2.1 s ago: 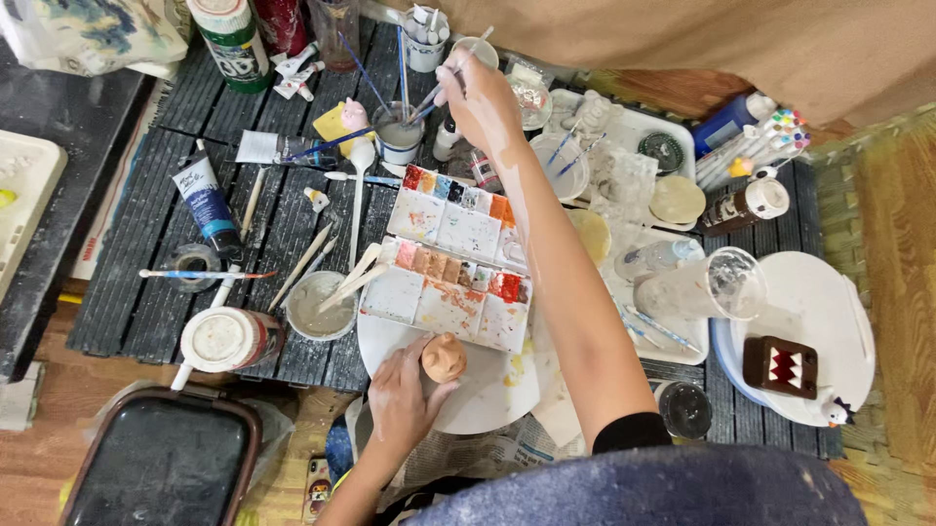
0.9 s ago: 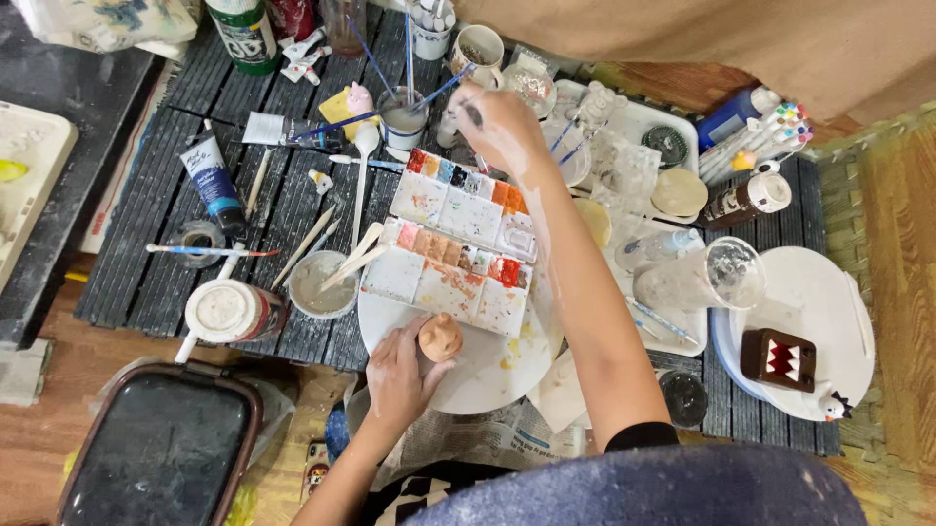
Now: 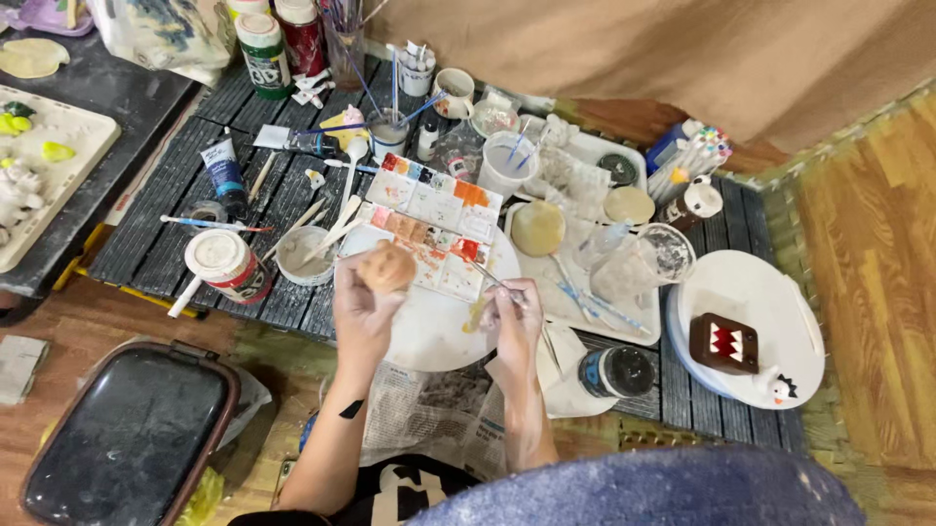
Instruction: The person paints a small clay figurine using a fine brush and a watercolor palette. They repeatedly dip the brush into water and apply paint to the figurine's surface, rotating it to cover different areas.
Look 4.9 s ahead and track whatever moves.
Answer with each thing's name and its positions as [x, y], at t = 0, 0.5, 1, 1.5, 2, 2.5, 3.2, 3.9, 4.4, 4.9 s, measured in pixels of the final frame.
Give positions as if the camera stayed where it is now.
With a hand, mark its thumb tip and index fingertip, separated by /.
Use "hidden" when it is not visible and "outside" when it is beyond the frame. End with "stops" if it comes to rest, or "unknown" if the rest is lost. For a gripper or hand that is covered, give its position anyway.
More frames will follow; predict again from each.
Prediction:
long fine paintbrush: [494, 281] [507, 281] [500, 282] [498, 289] [485, 279] [501, 274] [493, 280] [474, 287] [487, 288] [497, 277]
left hand: [408, 291]/[379, 257] [421, 283]/[382, 253] [414, 281]/[381, 245] [421, 283]/[377, 253] [417, 282]/[388, 250] [409, 282]/[380, 242] [407, 286]/[397, 253] [412, 304]/[394, 269] [407, 290]/[396, 272] [355, 256]/[405, 254]
right hand: [501, 291]/[503, 286] [501, 284]/[496, 275] [495, 280]/[493, 275] [485, 284]/[482, 285] [473, 276]/[471, 278] [493, 273]/[491, 269] [489, 277]/[487, 278] [470, 283]/[470, 285] [478, 283]/[478, 284] [499, 281]/[494, 280]

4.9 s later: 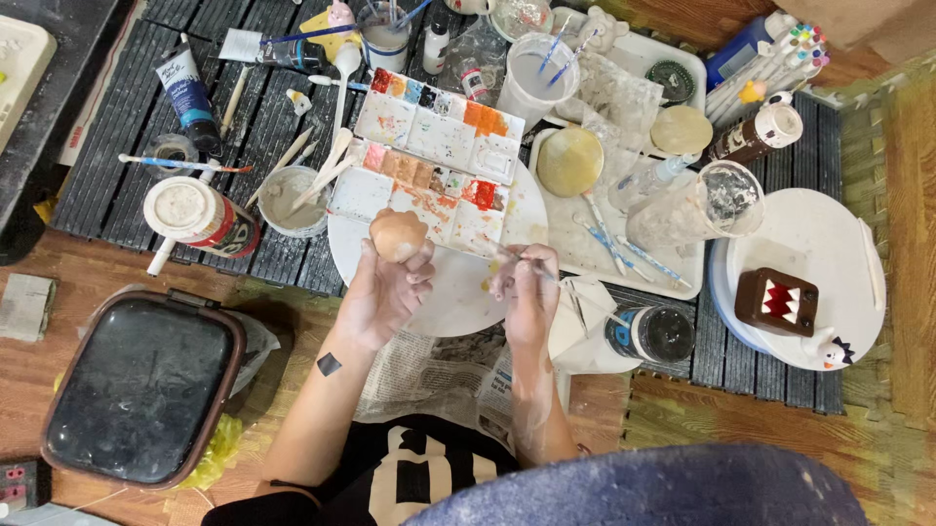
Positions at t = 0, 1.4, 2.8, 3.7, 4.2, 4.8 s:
long fine paintbrush: [524, 259] [476, 204] [480, 256] [487, 250] [472, 263] [487, 282]
left hand: [361, 233]/[419, 228] [346, 246]/[404, 218] [351, 250]/[404, 219] [353, 259]/[394, 214] stops
right hand: [526, 264]/[521, 261] [444, 192]/[449, 184] [485, 249]/[483, 247] [496, 244]/[495, 242] [463, 257]/[465, 255] [467, 270]/[471, 263]

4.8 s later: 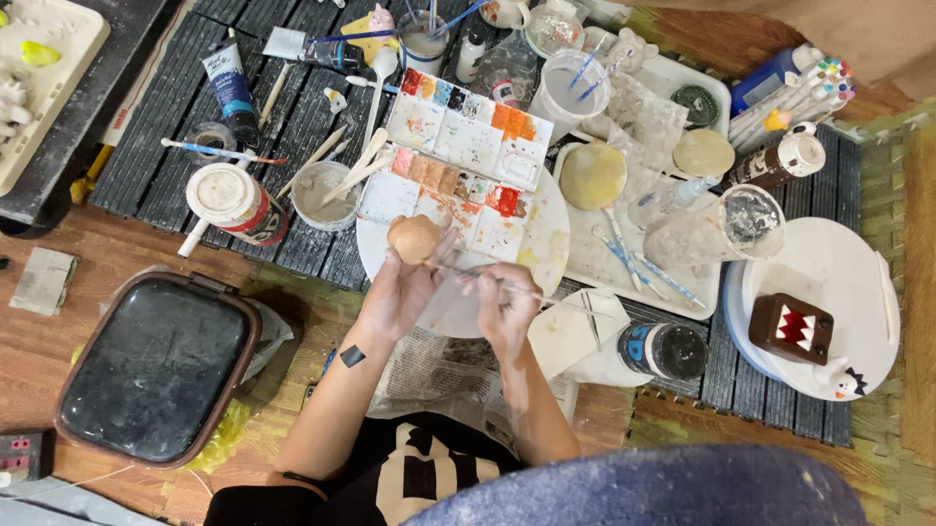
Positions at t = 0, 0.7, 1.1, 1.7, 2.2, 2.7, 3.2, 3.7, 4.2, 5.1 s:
peach clay figurine: [414, 238] [415, 240] [417, 241] [419, 245] [424, 249] [430, 250] [433, 252] [436, 252] [456, 260] [452, 257]
long fine paintbrush: [509, 288] [515, 279] [510, 255] [516, 249] [519, 276] [536, 264] [561, 260] [539, 239] [534, 252] [544, 279]
left hand: [385, 249]/[427, 213] [390, 253]/[428, 217] [392, 255]/[423, 216] [399, 261]/[428, 222] [416, 268]/[435, 230] [430, 273]/[437, 234] [430, 276]/[442, 239] [448, 279]/[433, 232] [472, 290]/[445, 237] [458, 286]/[445, 233]
right hand: [490, 275]/[494, 268] [497, 269]/[500, 264] [514, 252]/[516, 247] [512, 240]/[513, 240] [492, 262]/[500, 262] [526, 252]/[528, 252] [532, 246]/[529, 249] [543, 248]/[537, 235] [533, 256]/[534, 248] [554, 275]/[546, 270]

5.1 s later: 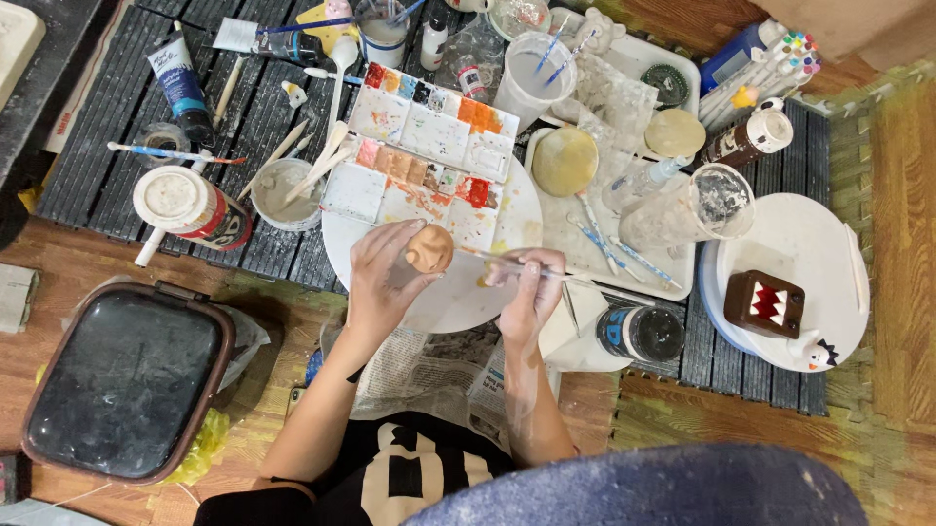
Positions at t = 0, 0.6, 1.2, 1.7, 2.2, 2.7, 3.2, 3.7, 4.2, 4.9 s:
peach clay figurine: [429, 250] [417, 244] [413, 239] [423, 246] [411, 265] [439, 285] [456, 292] [458, 300] stops
long fine paintbrush: [524, 267] [523, 247] [514, 256] [525, 251] [502, 238] [485, 227] stops
metal tweezers: [569, 304] [569, 304] [569, 304] [569, 304] [569, 304] [581, 314] [584, 334] [537, 312] [529, 314] [529, 317]
left hand: [437, 279]/[420, 226] [432, 275]/[406, 218] [433, 274]/[401, 205] [440, 281]/[408, 216] [428, 295]/[399, 241] [453, 314]/[430, 261] [470, 324]/[449, 267] [472, 329]/[450, 273] [470, 333]/[451, 276] [464, 332]/[451, 282]
right hand: [533, 263]/[525, 259] [524, 255]/[521, 239] [496, 257]/[495, 244] [523, 263]/[525, 240] [491, 277]/[487, 234] [575, 329]/[580, 307] [584, 361]/[578, 322] [510, 321]/[513, 311] [506, 324]/[513, 316] [508, 327]/[515, 319]

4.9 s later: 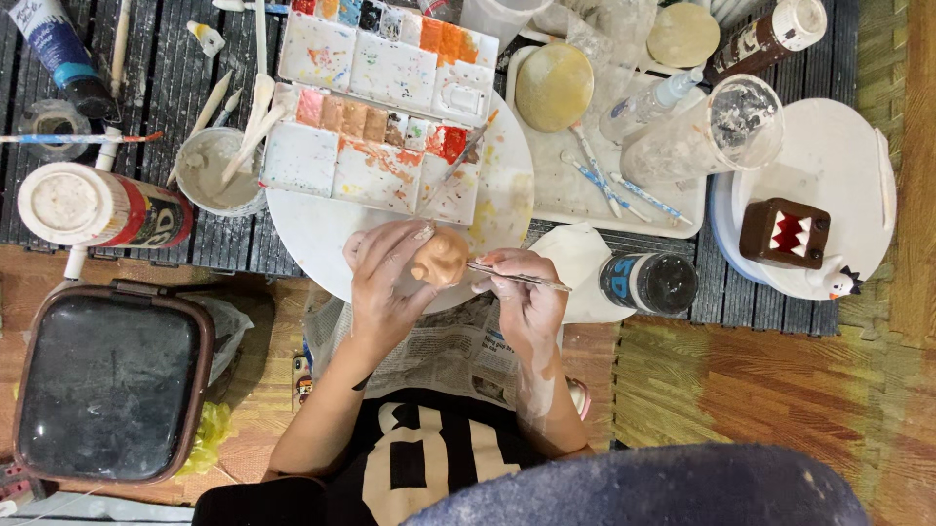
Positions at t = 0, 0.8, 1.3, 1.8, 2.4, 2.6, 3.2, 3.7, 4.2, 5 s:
peach clay figurine: [439, 259] [439, 258] [439, 260] [438, 261] [436, 264] [436, 263] [435, 265] [433, 262] [417, 255] [374, 245]
long fine paintbrush: [461, 156] [461, 156] [461, 156] [461, 156] [461, 156] [461, 156] [461, 156] [461, 156] [461, 156] [487, 177]
metal tweezers: [519, 276] [520, 275] [523, 276] [523, 276] [538, 304] [530, 312] [529, 319] [575, 294] [554, 235] [559, 226]
left hand: [448, 285]/[425, 232] [450, 284]/[425, 233] [443, 289]/[426, 235] [449, 286]/[424, 234] [456, 300]/[422, 232] [455, 301]/[422, 234] [454, 302]/[425, 232] [453, 300]/[421, 232] [437, 294]/[404, 225] [395, 273]/[359, 219]
right hand: [497, 275]/[504, 266] [498, 271]/[506, 264] [501, 270]/[506, 265] [503, 271]/[509, 264] [523, 301]/[513, 291] [502, 311]/[502, 297] [499, 308]/[503, 298] [557, 271]/[536, 261] [544, 249]/[567, 245] [470, 232]/[470, 225]

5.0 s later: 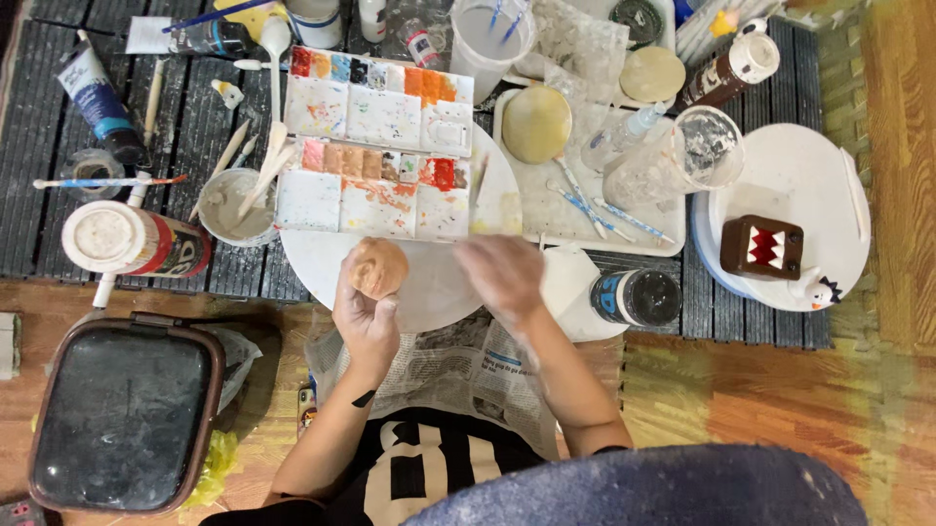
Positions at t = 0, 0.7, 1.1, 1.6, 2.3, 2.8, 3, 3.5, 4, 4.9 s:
peach clay figurine: [376, 269] [431, 286] stops
long fine paintbrush: [477, 205] [541, 230] [528, 252] [539, 254] [557, 258] [552, 265] [566, 264] [577, 282] [573, 298] [576, 289]
left hand: [396, 293]/[363, 247] [435, 327]/[424, 262] [437, 330]/[430, 263] [440, 332]/[435, 267] [439, 334]/[434, 267] [440, 333]/[433, 269] [442, 335]/[435, 271] [442, 335]/[435, 269] [444, 329]/[430, 262] [445, 332]/[430, 262]
right hand: [464, 255]/[463, 248] [573, 245]/[560, 235] [547, 249]/[537, 249] [544, 257]/[526, 259] [547, 266]/[534, 263] [541, 274]/[530, 266] [550, 273]/[539, 267] [570, 283]/[556, 277] [546, 297]/[538, 290] [550, 291]/[541, 284]

